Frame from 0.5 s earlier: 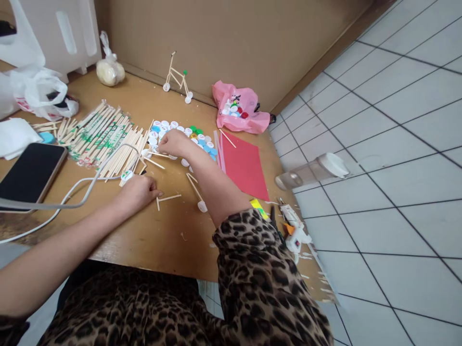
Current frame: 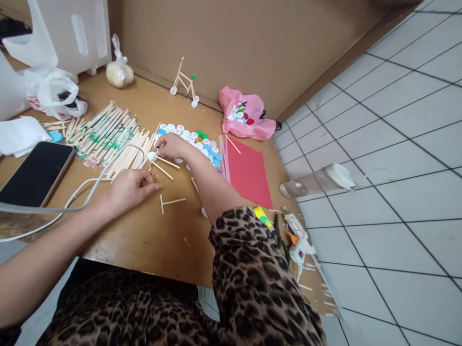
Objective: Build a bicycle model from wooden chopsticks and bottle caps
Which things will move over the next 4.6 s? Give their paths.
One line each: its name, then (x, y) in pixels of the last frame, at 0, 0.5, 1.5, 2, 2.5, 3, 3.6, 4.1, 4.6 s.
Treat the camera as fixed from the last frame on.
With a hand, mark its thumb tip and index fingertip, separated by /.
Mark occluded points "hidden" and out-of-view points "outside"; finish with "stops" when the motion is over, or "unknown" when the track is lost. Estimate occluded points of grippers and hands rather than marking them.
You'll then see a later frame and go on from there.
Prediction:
chopstick bicycle frame with fork and one cap wheel: (150, 161) (163, 169) (166, 178) (166, 184) stops
triangular chopstick assembly with two cap wheels: (199, 197) (199, 197) (220, 207) stops
right hand: (161, 154)/(155, 153) (179, 162)/(179, 159) (181, 174)/(188, 173) (178, 191)/(181, 188) (177, 195)/(172, 197) (177, 194)/(175, 201) stops

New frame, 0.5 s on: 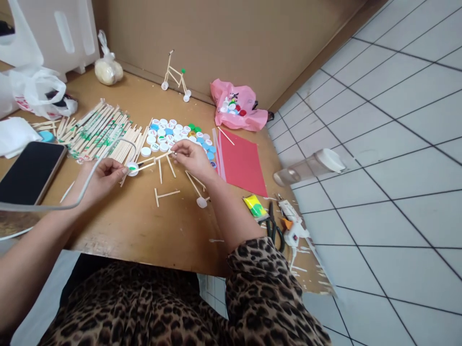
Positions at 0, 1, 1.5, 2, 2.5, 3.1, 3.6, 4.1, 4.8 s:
chopstick bicycle frame with fork and one cap wheel: (156, 161) (159, 170) (160, 177) stops
triangular chopstick assembly with two cap wheels: (199, 190) (214, 195) stops
right hand: (172, 155)/(171, 151) (174, 165)/(180, 164) (173, 183)/(175, 180) (172, 187)/(167, 190) (172, 186)/(170, 193) stops

